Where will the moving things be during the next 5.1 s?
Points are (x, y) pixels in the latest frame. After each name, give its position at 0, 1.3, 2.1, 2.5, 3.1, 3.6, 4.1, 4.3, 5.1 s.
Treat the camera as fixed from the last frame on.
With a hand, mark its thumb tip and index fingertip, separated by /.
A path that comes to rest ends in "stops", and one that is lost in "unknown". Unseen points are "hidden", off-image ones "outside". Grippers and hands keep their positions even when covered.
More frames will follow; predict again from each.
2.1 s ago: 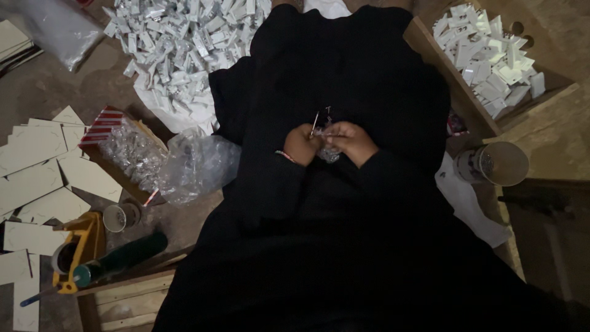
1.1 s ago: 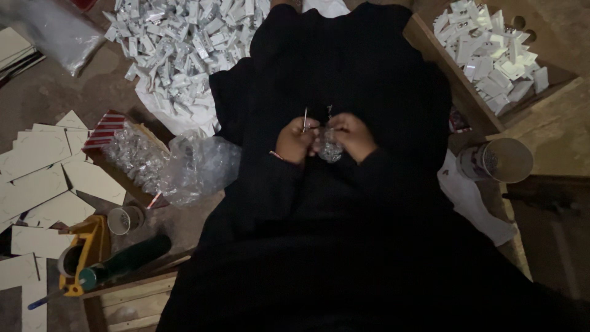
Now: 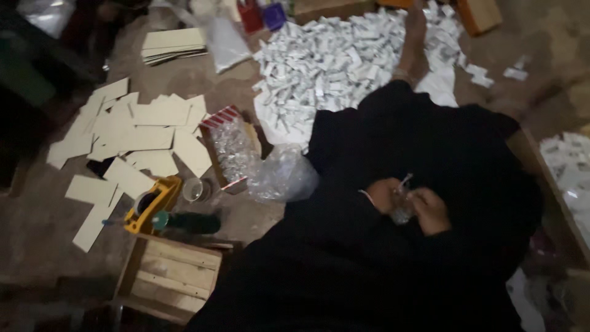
thin metal tool: (404, 183) (411, 183) hidden hidden hidden (414, 179) stops
left hand: (401, 194)/(401, 193) (407, 193)/(408, 190) (412, 199)/(408, 202) (413, 204)/(412, 203) (410, 177)/(406, 180) (411, 191)/(408, 194) (405, 184)/(403, 189) (401, 183)/(404, 189) (413, 202)/(413, 206)
right hand: (411, 194)/(408, 195) (415, 190)/(416, 191) (419, 191)/(420, 192) (410, 195)/(411, 194) (414, 197)/(412, 196) (414, 201)/(415, 197) (417, 197)/(416, 195) (417, 195)/(414, 198) (430, 186)/(428, 187)

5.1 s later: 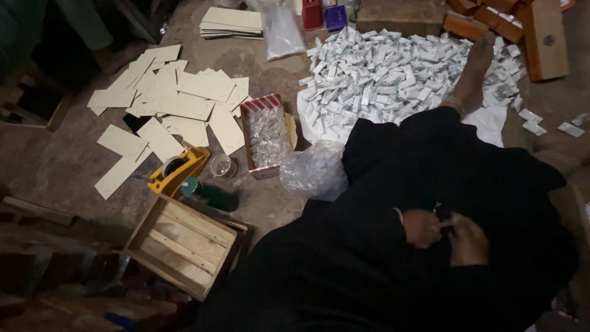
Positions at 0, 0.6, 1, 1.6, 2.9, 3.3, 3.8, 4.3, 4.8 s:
thin metal tool: (441, 211) (439, 210) (440, 209) (440, 213) (443, 214) (442, 218) (433, 215) (422, 211) (424, 201)
left hand: (439, 232)/(436, 235) (441, 224)/(440, 230) (436, 221)/(437, 232) (435, 223)/(430, 228) (439, 228)/(434, 232) (440, 228)/(435, 231) (428, 236)/(426, 236) (417, 226)/(421, 223) (423, 216)/(424, 216)
right hand: (462, 220)/(458, 220) (445, 224)/(445, 220) (444, 224)/(442, 218) (443, 226)/(441, 223) (444, 232)/(443, 228) (442, 228)/(441, 227) (442, 229)/(438, 226) (450, 228)/(446, 222) (428, 235)/(432, 224)

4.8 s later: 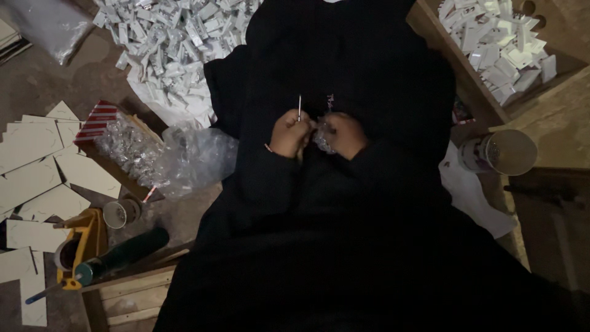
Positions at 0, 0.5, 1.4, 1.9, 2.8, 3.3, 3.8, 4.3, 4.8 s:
thin metal tool: (300, 109) (302, 113) (312, 114) (310, 117) (319, 107) hidden hidden hidden hidden
small clear plastic bag of parts: (324, 138) (329, 141) (331, 139) (328, 140) (329, 141) (333, 143) (336, 134) (334, 145) (338, 141)
left hand: (309, 124)/(308, 124) (317, 124)/(317, 123) (317, 126)/(320, 127) (319, 123)/(323, 122) (331, 120)/(327, 123) (337, 135)/(340, 126) (339, 138)/(340, 130) (339, 135)/(338, 126) (338, 127)/(335, 126)
right hand: (326, 134)/(323, 121) (332, 121)/(328, 121) (334, 121)/(330, 125) (331, 125)/(329, 126) (329, 120)/(327, 118) (336, 111)/(336, 112) (340, 115)/(342, 113) (331, 122)/(333, 111) (339, 125)/(339, 124)

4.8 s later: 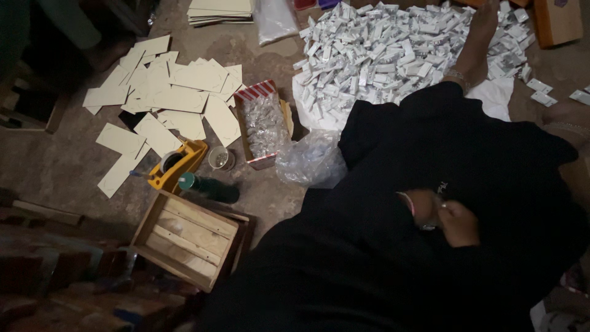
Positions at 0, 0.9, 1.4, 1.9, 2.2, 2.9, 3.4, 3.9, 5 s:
thin metal tool: hidden (442, 192) (443, 195) (437, 200) (434, 203) (430, 196) (425, 188) stops
left hand: (439, 213)/(434, 211) (436, 205)/(433, 202) (440, 206)/(435, 209) (432, 217)/(428, 218) (425, 218)/(427, 221) (425, 212)/(428, 214) (427, 205)/(429, 202) (425, 205)/(424, 206) (425, 207)/(426, 208)
right hand: (444, 211)/(442, 211) (439, 214)/(443, 212) (437, 215)/(440, 212) (429, 205)/(432, 201) (432, 208)/(435, 200) (446, 201)/(441, 200) (444, 205)/(439, 201) (442, 205)/(434, 202) (449, 210)/(442, 203)

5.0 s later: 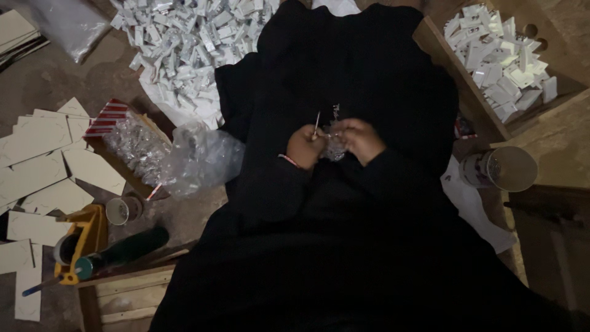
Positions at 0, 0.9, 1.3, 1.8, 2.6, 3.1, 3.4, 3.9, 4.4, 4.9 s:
thin metal tool: (316, 124) (169, 117) (211, 135) hidden hidden hidden (307, 119) (317, 116) (332, 125) hidden
left hand: (325, 140)/(326, 140) (183, 140)/(181, 138) (211, 150)/(211, 143) (194, 155)/(195, 152) (196, 157)/(187, 145) (222, 125)/(219, 123) (313, 130)/(314, 123) (324, 129)/(327, 129) (329, 137)/(333, 126) (329, 143)/(331, 135)
right hand: (344, 130)/(336, 127) (341, 114)/(345, 103) (337, 116)/(342, 107) (336, 118)/(337, 111) (332, 137)/(330, 124) (332, 134)/(330, 128) (339, 126)/(335, 121) (332, 134)/(330, 132) (349, 117)/(344, 115) (354, 111)/(350, 112)

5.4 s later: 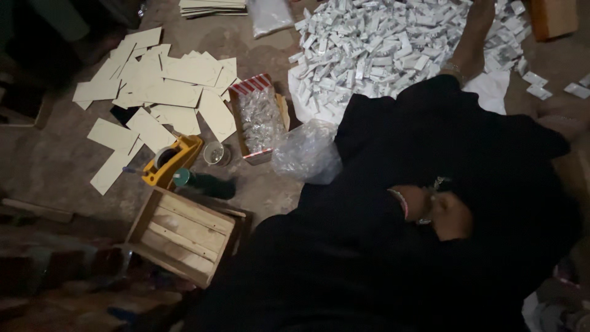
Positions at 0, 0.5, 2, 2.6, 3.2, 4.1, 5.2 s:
thin metal tool: hidden hidden (437, 194) (441, 188) (443, 196) (445, 197) (420, 192)
left hand: (435, 208)/(430, 203) (433, 208)/(425, 200) (428, 209)/(422, 210) (424, 194)/(422, 197) (435, 217)/(433, 213) (434, 218)/(431, 212) (421, 207)/(421, 206)
right hand: (437, 201)/(439, 198) (442, 202)/(441, 200) (430, 219)/(432, 211) (436, 205)/(432, 207) (438, 205)/(433, 205) (439, 206)/(436, 204) (433, 210)/(429, 204)

